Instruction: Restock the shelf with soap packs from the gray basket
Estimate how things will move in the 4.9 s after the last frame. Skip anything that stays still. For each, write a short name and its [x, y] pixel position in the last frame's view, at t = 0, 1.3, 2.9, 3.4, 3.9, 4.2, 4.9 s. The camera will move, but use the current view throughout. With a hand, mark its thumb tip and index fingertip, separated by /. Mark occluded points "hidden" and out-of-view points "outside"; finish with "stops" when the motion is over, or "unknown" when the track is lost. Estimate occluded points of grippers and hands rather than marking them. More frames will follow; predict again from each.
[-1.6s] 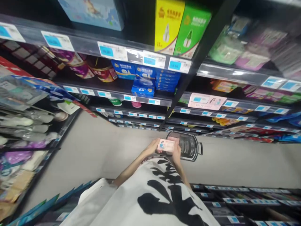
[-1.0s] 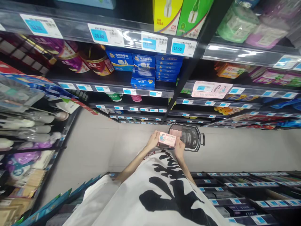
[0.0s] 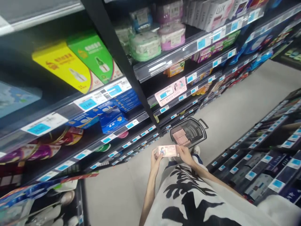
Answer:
right hand: [177, 145]/[180, 153] [211, 125]/[203, 129] [211, 129]/[206, 135] [211, 129]/[205, 134] [209, 135]/[205, 133] [199, 139]/[196, 139] [218, 146]/[215, 147]

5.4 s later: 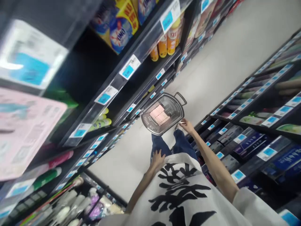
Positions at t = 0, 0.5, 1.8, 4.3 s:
pink soap pack: hidden hidden [163, 108] [123, 178]
left hand: [165, 154]/[160, 150] [156, 146]/[153, 141] [149, 141]/[146, 136] [103, 181]/[115, 166]

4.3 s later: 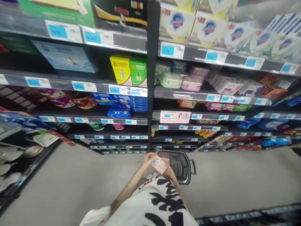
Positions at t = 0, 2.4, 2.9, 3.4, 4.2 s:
pink soap pack: [159, 165] [164, 170] [167, 170] [167, 171] [174, 107]
left hand: [158, 154]/[157, 155] [168, 193]/[168, 195] [166, 177]/[171, 173] [167, 182]/[169, 176] [170, 109]/[175, 103]
right hand: [161, 156]/[155, 165] [169, 161]/[167, 161] [168, 163]/[167, 167] [168, 164]/[168, 167] [196, 170]/[192, 169]

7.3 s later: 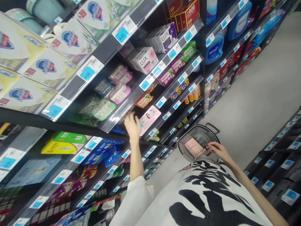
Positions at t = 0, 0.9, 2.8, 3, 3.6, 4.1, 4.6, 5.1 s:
pink soap pack: hidden hidden hidden [203, 149] [199, 154] [191, 164] [177, 157] [178, 158]
right hand: [208, 145]/[208, 146] [218, 168]/[219, 170] unknown

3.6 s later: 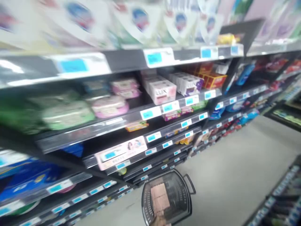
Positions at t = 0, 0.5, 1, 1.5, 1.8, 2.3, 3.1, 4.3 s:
pink soap pack: [164, 225] outside outside outside outside outside outside outside

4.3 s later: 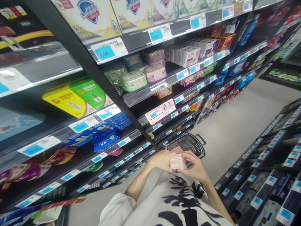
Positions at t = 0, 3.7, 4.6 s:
left hand: [174, 174]/[182, 156] [179, 167]/[181, 167] [186, 161]/[187, 162]
right hand: [179, 170]/[180, 155] [193, 158]/[191, 159] [197, 171]/[203, 169]

